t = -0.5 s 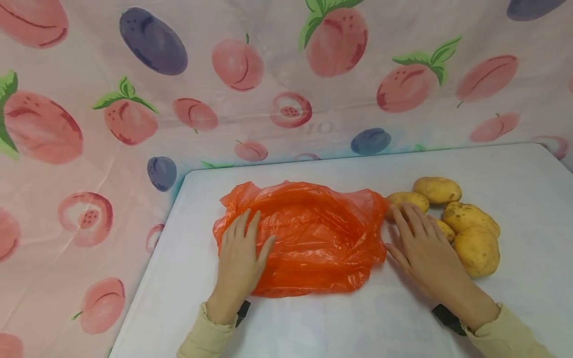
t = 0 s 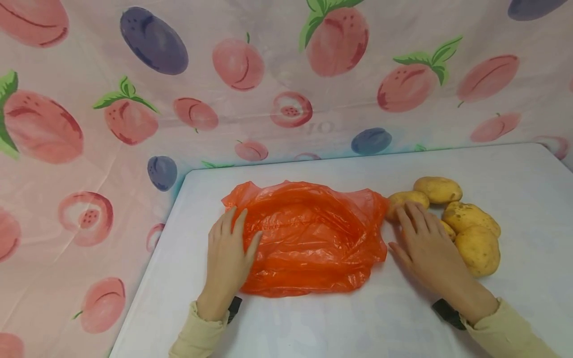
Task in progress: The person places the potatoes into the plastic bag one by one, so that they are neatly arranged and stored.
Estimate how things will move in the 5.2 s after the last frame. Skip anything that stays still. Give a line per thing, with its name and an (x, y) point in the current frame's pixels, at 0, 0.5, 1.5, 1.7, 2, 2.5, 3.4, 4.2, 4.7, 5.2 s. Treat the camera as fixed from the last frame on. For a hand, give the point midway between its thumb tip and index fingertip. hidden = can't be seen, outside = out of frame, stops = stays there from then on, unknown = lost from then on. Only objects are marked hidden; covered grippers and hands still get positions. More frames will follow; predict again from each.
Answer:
yellow potato: (445, 232) (445, 232) (445, 232) (445, 232) (445, 232) (445, 232) (420, 227) (412, 225) (408, 222) (402, 221)
left hand: (255, 223) (244, 220) (236, 221) (236, 221) (236, 221) (237, 221) (238, 223) stops
right hand: (395, 226) (397, 224) (402, 222) (404, 223) (405, 223) (410, 229) (407, 231) (399, 226) (398, 222) (395, 219)

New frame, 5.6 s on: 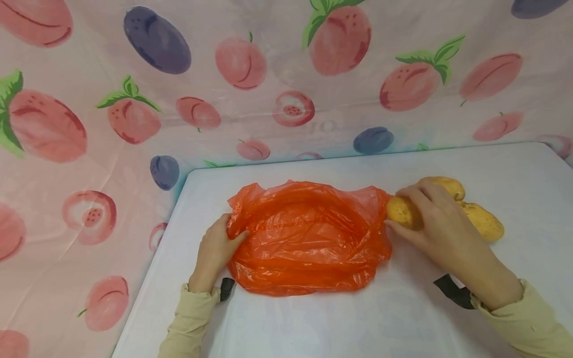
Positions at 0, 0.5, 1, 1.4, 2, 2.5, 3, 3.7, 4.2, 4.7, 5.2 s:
yellow potato: (406, 212) (395, 208) (378, 206) (362, 202) (343, 202) (330, 203) (316, 206) (306, 209) (302, 211) stops
right hand: (394, 214) (382, 209) (365, 208) (351, 205) (331, 204) (318, 207) (306, 210) (297, 212) (293, 214) stops

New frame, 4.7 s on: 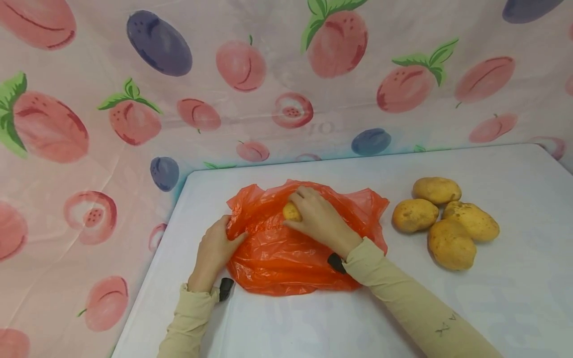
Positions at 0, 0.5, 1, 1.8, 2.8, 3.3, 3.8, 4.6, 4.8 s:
right hand: (287, 214) (287, 213) (285, 210) (282, 206) (283, 206) (287, 209) (300, 212) (317, 218) (322, 219)

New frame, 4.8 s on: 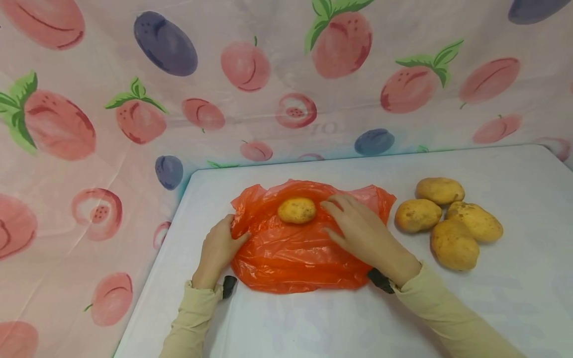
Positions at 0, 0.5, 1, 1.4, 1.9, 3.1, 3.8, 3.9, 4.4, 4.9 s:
yellow potato: (418, 216) (418, 216) (418, 216) (418, 216) (418, 216) (418, 216) (410, 212) (410, 212) (410, 212) (408, 204)
right hand: (325, 218) (339, 214) (355, 211) (366, 210) (381, 206) (401, 210) (400, 213) (401, 213) (402, 213) (400, 206)

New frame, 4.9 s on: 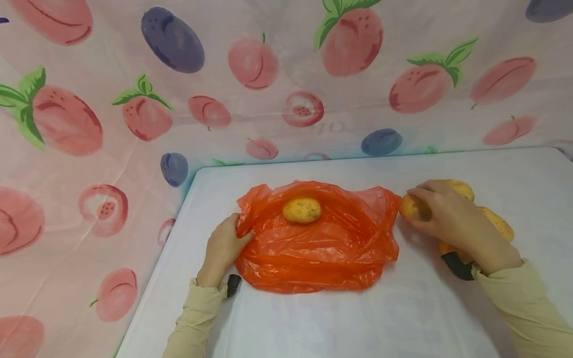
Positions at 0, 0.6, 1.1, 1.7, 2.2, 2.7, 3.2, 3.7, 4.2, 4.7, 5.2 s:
yellow potato: (419, 207) (420, 195) (423, 185) (415, 183) (395, 188) (375, 196) (357, 204) (339, 213) (326, 219) (307, 225) (293, 229)
right hand: (408, 208) (410, 198) (415, 189) (407, 187) (386, 192) (365, 197) (348, 206) (330, 216) (317, 220) (298, 226) (284, 230)

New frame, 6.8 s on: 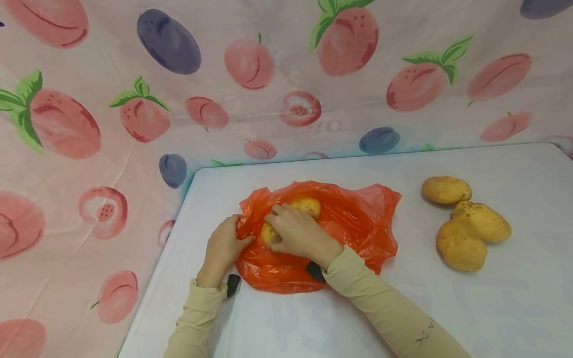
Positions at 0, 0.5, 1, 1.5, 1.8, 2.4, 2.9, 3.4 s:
right hand: (269, 232) (272, 227) (270, 224) (269, 223) (268, 224) (272, 225) (284, 226) (297, 224)

